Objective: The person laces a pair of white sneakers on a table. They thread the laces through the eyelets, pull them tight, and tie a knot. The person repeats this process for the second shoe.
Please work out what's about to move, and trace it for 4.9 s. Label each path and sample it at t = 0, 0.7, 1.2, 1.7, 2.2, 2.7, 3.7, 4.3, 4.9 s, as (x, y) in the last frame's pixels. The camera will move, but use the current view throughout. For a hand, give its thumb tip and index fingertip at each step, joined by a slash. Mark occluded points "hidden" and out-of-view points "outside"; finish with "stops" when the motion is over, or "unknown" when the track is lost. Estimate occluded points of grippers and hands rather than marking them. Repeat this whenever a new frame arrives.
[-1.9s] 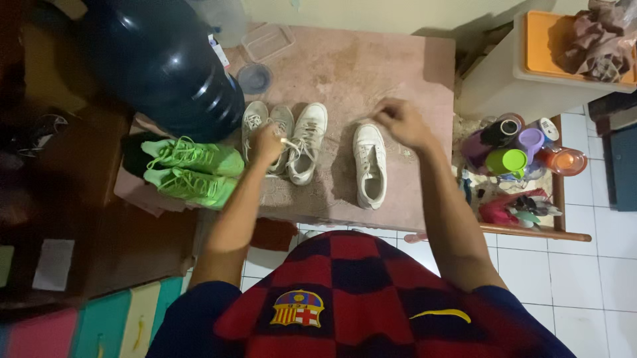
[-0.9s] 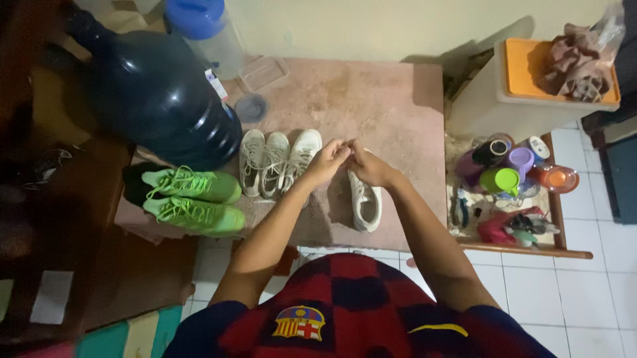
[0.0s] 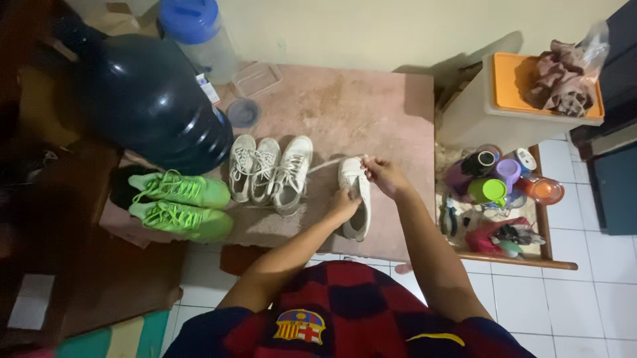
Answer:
white sneaker: (354, 196) (352, 189) (344, 189) (333, 149) (331, 154) (334, 156) (349, 201) (348, 203) (344, 205)
white shoelace: (333, 162) (334, 166) (330, 169) (347, 118) (338, 130) (337, 137) (324, 178) (325, 180) (321, 183)
left hand: (359, 191)/(352, 185) (377, 178)/(363, 179) (345, 174)/(345, 178) (335, 140)/(338, 135) (334, 146)/(336, 138) (337, 148)/(337, 139) (353, 179)/(351, 180) (354, 185)/(352, 186) (353, 184)/(348, 188)
right hand: (367, 159)/(363, 163) (369, 176)/(367, 179) (357, 165)/(356, 167) (348, 127)/(352, 113) (345, 137)/(354, 106) (346, 142)/(352, 107) (347, 194)/(353, 174) (351, 195)/(352, 184) (352, 195)/(348, 181)

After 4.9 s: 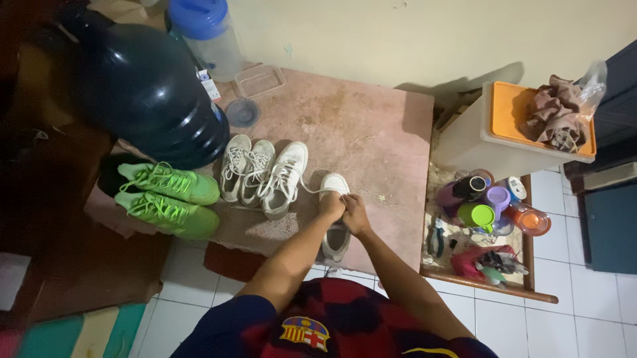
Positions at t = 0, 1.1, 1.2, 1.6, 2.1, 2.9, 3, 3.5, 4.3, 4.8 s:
white sneaker: (335, 218) (322, 184) (328, 168) (337, 133) (332, 133) (328, 139) (329, 137) (324, 140) (329, 145) (340, 152)
white shoelace: (315, 191) (354, 202) (356, 197) (351, 146) (342, 138) (325, 215) (325, 207) (331, 160) (344, 175) (340, 137)
left hand: (346, 196)/(341, 199) (316, 177)/(308, 164) (317, 173)/(316, 155) (324, 151)/(325, 127) (322, 149)/(322, 127) (315, 150)/(314, 131) (319, 152)/(318, 133) (322, 152)/(317, 137) (317, 157)/(316, 144) (333, 148)/(318, 139)
right hand: (344, 207)/(342, 192) (373, 194)/(366, 209) (371, 203)/(372, 207) (345, 153)/(364, 135) (343, 138)/(351, 134) (349, 163)/(359, 156) (336, 161)/(347, 152) (338, 160)/(343, 162) (354, 168)/(362, 163) (353, 160)/(361, 138)

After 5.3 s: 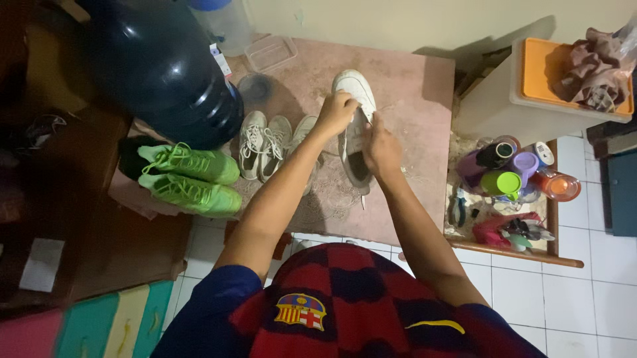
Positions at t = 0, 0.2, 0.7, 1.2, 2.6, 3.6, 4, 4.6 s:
white sneaker: (356, 128) (358, 128) (361, 130) (352, 168) (354, 178) (354, 178) (357, 174) (360, 172)
white shoelace: (359, 107) (359, 106) (352, 110) (344, 141) (325, 139) (336, 143) (335, 152) (339, 152)
left hand: (356, 99)/(353, 107) (351, 103)/(347, 108) (345, 110)/(342, 119) (334, 133)/(332, 144) (327, 148)/(332, 151) (332, 145)/(335, 150) (315, 137)/(322, 137) (323, 135)/(328, 138)
right hand: (368, 127)/(376, 112) (372, 123)/(377, 113) (378, 126)/(382, 116) (360, 158)/(366, 156) (326, 143)/(323, 142) (335, 136)/(336, 139) (348, 147)/(356, 151) (349, 155)/(355, 151)

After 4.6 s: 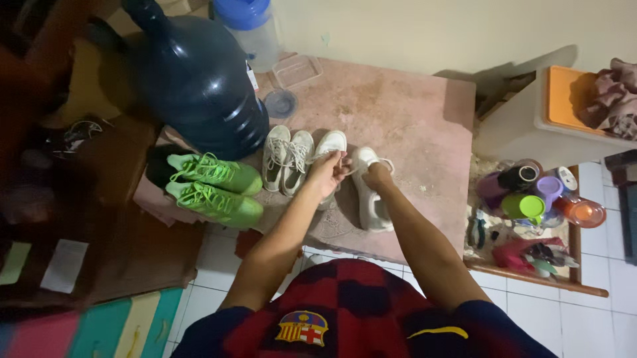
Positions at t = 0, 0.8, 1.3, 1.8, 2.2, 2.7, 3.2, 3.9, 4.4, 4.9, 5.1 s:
white sneaker: (372, 190) (364, 161) (364, 159) (363, 159) (375, 173) (364, 192) stops
white shoelace: (352, 170) (359, 137) (360, 133) (360, 133) (365, 152) (373, 174) (369, 169) (371, 174) (366, 177) stops
left hand: (338, 152)/(343, 155) (358, 142)/(358, 137) (357, 140)/(352, 136) (356, 141)/(353, 136) (356, 167)/(356, 161) (355, 185)/(349, 185) (356, 187)/(352, 185) (351, 188)/(347, 188) (343, 181)/(344, 175) (352, 183)/(358, 182) (352, 177)/(356, 176)
right hand: (362, 173)/(368, 170) (366, 156)/(369, 147) (364, 153)/(367, 143) (363, 152)/(365, 141) (362, 165)/(365, 164) (354, 188)/(354, 184) (351, 175)/(348, 181) (352, 193)/(357, 187) (354, 193)/(358, 197) (365, 194)/(374, 174) (368, 196)/(374, 183)

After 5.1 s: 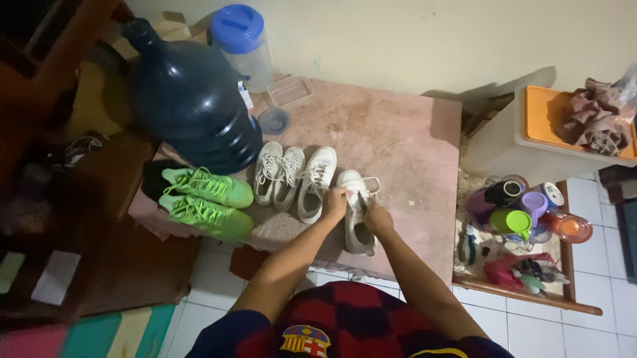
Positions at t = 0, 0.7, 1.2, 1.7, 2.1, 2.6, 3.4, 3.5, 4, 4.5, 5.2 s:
white sneaker: (356, 211) (369, 139) (365, 138) (373, 142) (366, 144) (364, 150) (369, 149) (369, 148) (363, 152) (365, 166) (359, 200)
white shoelace: (358, 189) (360, 137) (364, 121) (362, 143) (365, 132) (361, 141) (360, 151) (363, 148) (361, 147) (356, 166) (356, 193)
left hand: (348, 193)/(352, 191) (334, 190)/(334, 164) (359, 151)/(354, 155) (350, 170)/(338, 165) (360, 156)/(352, 146) (356, 159)/(351, 167) (361, 157)/(350, 160) (364, 157)/(356, 160) (358, 163)/(356, 161) (354, 177)/(350, 182) (353, 200)/(348, 203)
right hand: (363, 212)/(370, 198) (383, 153)/(388, 140) (382, 150)/(390, 130) (388, 151)/(395, 135) (381, 156)/(389, 135) (381, 158)/(386, 141) (384, 161)/(392, 142) (381, 160)/(391, 142) (379, 160)/(385, 148) (374, 173)/(378, 166) (368, 206)/(374, 200)

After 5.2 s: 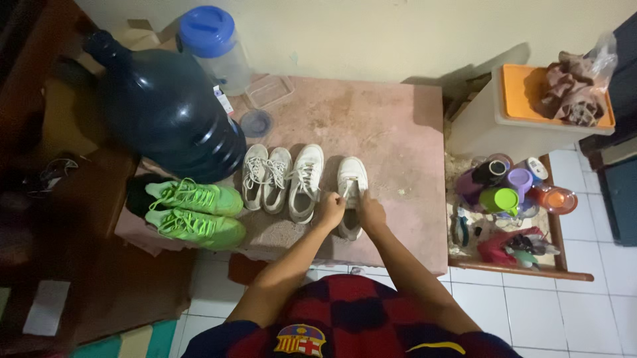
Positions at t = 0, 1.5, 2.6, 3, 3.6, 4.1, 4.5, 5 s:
white sneaker: (351, 197) (341, 204) (336, 207) (336, 207) (336, 207) (335, 203) (358, 162) (350, 149)
white shoelace: (347, 190) (362, 180) (357, 186) (357, 188) (364, 187) (340, 201) (351, 188) (349, 190)
left hand: (345, 197)/(340, 201) (334, 179)/(337, 180) (343, 185)/(345, 191) (355, 184)/(360, 186) (336, 196)/(323, 181) (341, 207)/(336, 208) (347, 217)/(350, 208) (353, 152)/(335, 134)
right hand: (361, 202)/(366, 195) (390, 183)/(387, 183) (375, 175)/(371, 179) (364, 177)/(353, 176) (389, 156)/(388, 161) (337, 209)/(352, 195) (373, 172)/(378, 164) (367, 164)/(375, 158)

